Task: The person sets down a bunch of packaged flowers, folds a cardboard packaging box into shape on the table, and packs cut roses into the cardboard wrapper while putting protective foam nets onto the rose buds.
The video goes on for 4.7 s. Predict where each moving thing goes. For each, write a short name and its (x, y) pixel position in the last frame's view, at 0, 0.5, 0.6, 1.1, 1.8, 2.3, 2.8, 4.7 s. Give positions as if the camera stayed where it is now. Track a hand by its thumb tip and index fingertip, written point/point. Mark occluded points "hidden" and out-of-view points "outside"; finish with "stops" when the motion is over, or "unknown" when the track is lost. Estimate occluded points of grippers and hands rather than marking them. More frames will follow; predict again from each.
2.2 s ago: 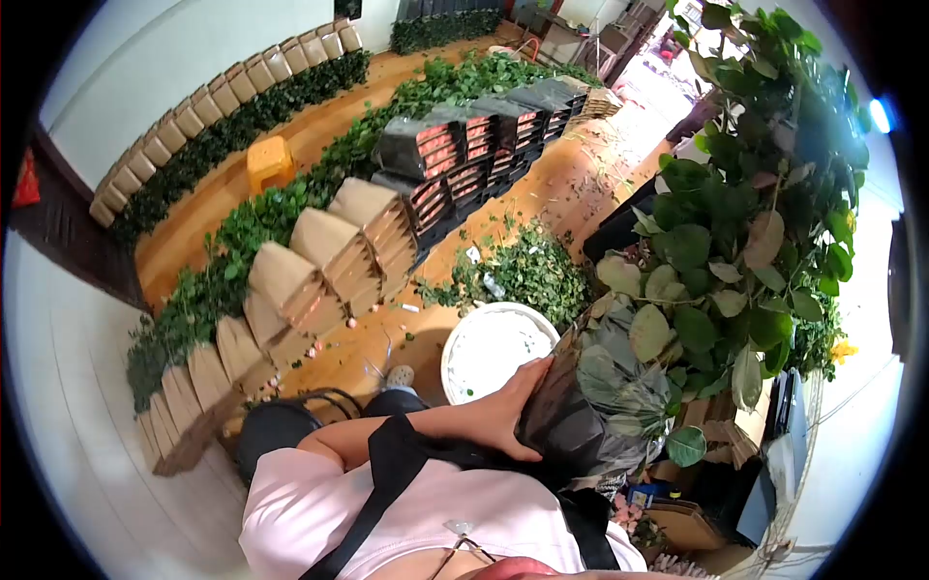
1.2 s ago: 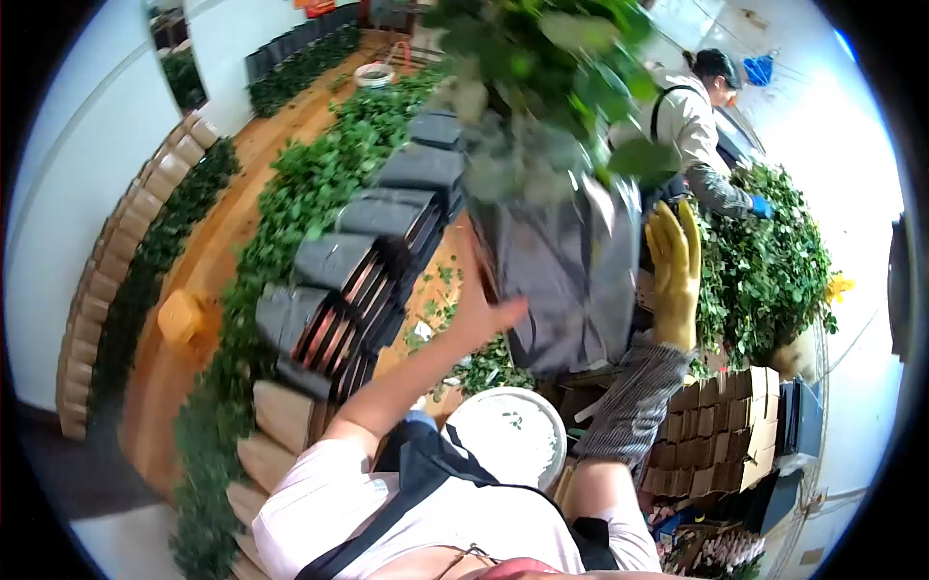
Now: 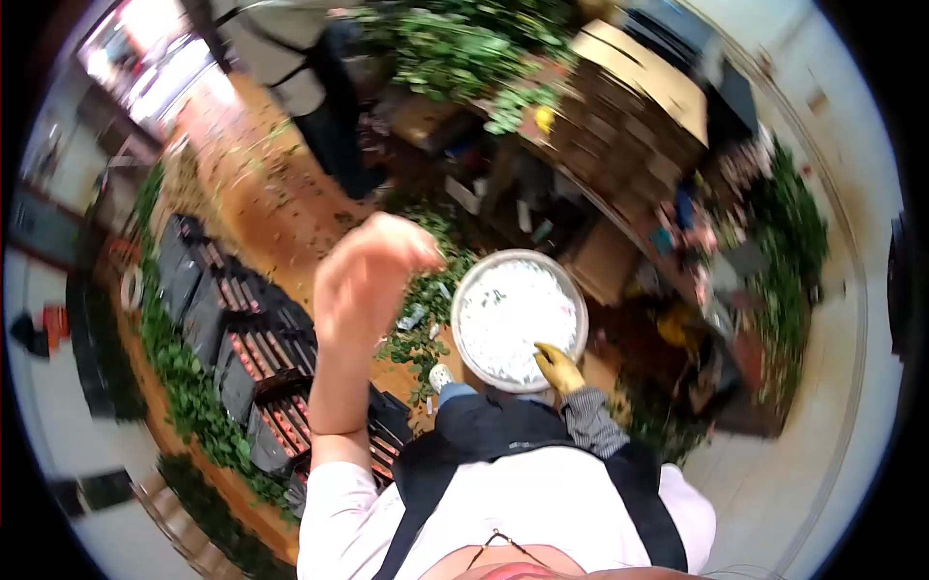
bunch of leafy cut roses: hidden (756, 292) (756, 292) (756, 292) (756, 292) (745, 254) (745, 260) (741, 284)
left hand: (357, 267)/(396, 271) (843, 446)/(827, 478) (848, 442)/(835, 472) (857, 405)/(846, 436) (815, 288)/(816, 291) (762, 285)/(764, 277) (762, 286)/(762, 281) (759, 287)/(758, 286)
right hand: (539, 355)/(539, 343) (656, 433)/(659, 426) (665, 452)/(666, 446) (667, 447)/(668, 444) (778, 328)/(781, 322) (771, 245)/(775, 231) (773, 257)/(774, 254) (766, 279)/(764, 275)

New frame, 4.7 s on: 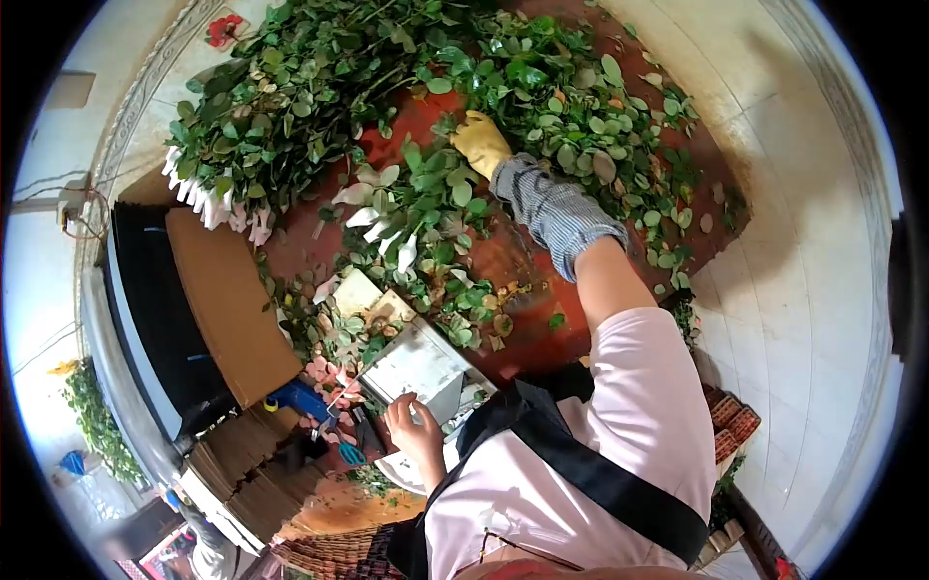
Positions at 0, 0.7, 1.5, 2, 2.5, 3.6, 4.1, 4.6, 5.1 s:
bunch of leafy cut roses: (464, 152) (665, 300) (429, 171) (423, 181) stops
corrugated cardboard wrapper: hidden hidden hidden hidden hidden hidden hidden (367, 550) (353, 575)
left hand: (415, 406)/(414, 400) (421, 405)/(421, 399) (418, 408)/(414, 405) (413, 407)/(410, 404) (417, 405)/(414, 403) (408, 407)/(418, 405) (395, 407)/(402, 403) (383, 570)/(386, 568) (393, 555)/(393, 533)
right hand: (458, 144)/(449, 148) (685, 321)/(689, 300) (416, 196)/(404, 185) (481, 299)/(466, 286) (510, 316)/(507, 307) (383, 422)/(371, 408) (388, 418)/(376, 404) (372, 465)/(353, 455) (368, 549)/(357, 567)

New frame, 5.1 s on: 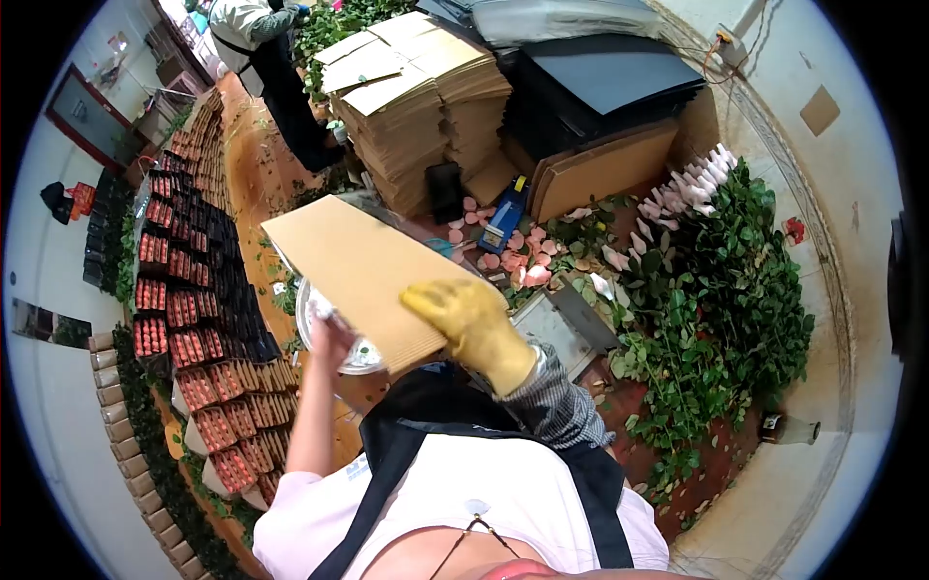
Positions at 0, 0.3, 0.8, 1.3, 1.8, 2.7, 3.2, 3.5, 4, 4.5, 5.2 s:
corrugated cardboard wrapper: (370, 275) (347, 351) (585, 347) (582, 318) (565, 353) (555, 354) (566, 342) (557, 348) stops
small cardboard insert: hidden hidden hidden hidden hidden hidden hidden hidden hidden (495, 168) (502, 252)
left hand: (317, 299)/(350, 302) (289, 294)/(297, 273) (528, 299)/(597, 309) (522, 297)/(515, 294) (531, 360)/(563, 333) (530, 361)/(562, 333) (530, 359)/(564, 333) (530, 359)/(563, 332) (527, 324)/(533, 309) (493, 193)/(493, 180) (491, 235)/(485, 240)
right hand: (441, 318)/(406, 294) (452, 379)/(427, 354) (706, 368)/(706, 343) (571, 364)/(576, 352) (592, 342)/(588, 315) (587, 318)/(596, 314) (537, 387)/(549, 381) (654, 380)/(662, 374) (551, 379)/(570, 336) (547, 377)/(569, 335) (555, 368)/(569, 336)

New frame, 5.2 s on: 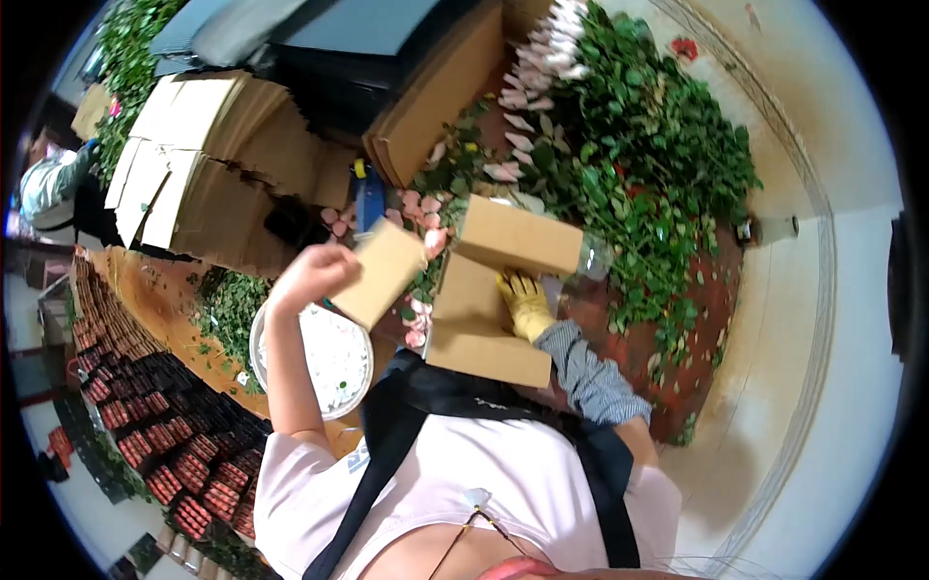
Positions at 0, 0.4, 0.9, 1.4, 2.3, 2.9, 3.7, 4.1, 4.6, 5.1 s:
small cardboard insert: (377, 273) (466, 293) (464, 291) (466, 278) (457, 299) (457, 287) (458, 270) stops
rose with white foam net: hidden hidden hidden hidden (599, 242) (603, 308) (576, 340) (561, 336) (546, 339) hidden
left hand: (356, 264)/(355, 270) (460, 291)/(456, 295) (457, 290)/(450, 286) (484, 315)/(486, 294) (479, 331)/(473, 310) (481, 283)/(482, 293) (482, 323)/(492, 301) (475, 311)/(473, 305) (477, 320)/(478, 303) (486, 322)/(493, 308)
right hand: (508, 313)/(502, 277) (506, 326)/(506, 283) (489, 309)/(487, 272) (496, 314)/(488, 292) (612, 230)/(621, 215) (652, 336)/(643, 315) (591, 344)/(587, 332) (591, 348)/(592, 339) (577, 337)/(574, 331) (579, 340)/(578, 329)

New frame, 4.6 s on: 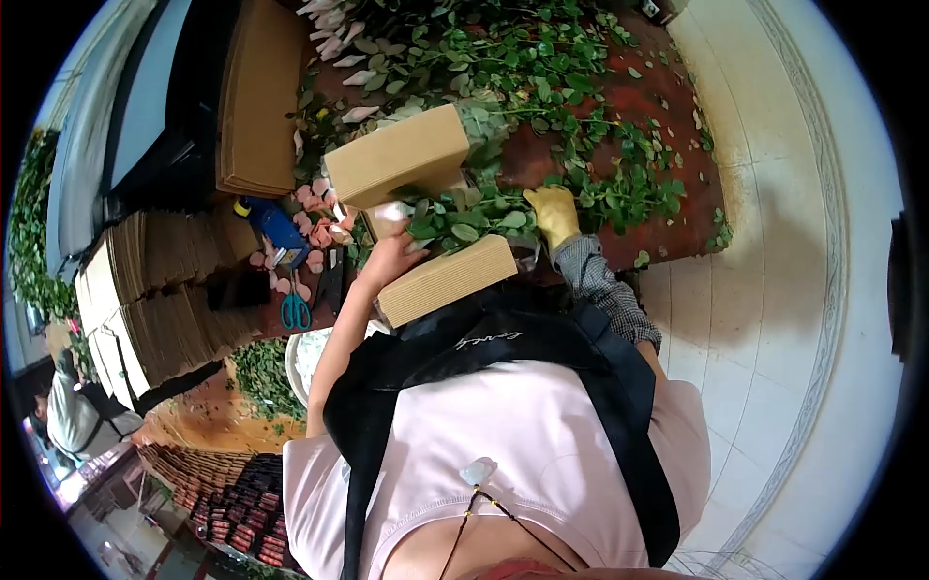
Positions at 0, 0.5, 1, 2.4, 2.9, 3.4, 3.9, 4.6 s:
right hand: (537, 202)/(531, 198) (539, 204)/(531, 194) (547, 213)/(540, 199) (525, 205)/(517, 204) (528, 181)/(520, 167) (465, 57)/(461, 55) (504, 5)/outside (517, 34)/(515, 27)

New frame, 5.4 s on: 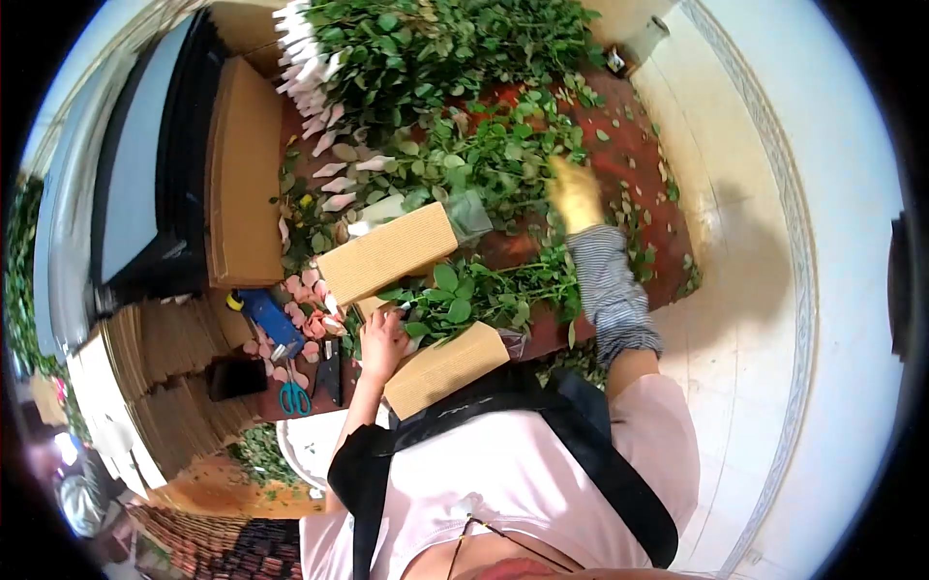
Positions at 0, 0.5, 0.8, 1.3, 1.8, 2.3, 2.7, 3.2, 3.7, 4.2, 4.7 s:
rose with white foam net: hidden (473, 173) (479, 233) (489, 282) (483, 284) (502, 272) (489, 278) (489, 270) stops
right hand: (553, 179)/(554, 159) (505, 177)/(500, 167) (535, 230)/(524, 216) (505, 266)/(501, 258) (508, 226)/(504, 212) (647, 197)/(652, 180) (497, 145)/(495, 121) (454, 42)/(455, 31) (558, 140)/(558, 121) (648, 214)/(661, 206) (445, 35)/(444, 33)

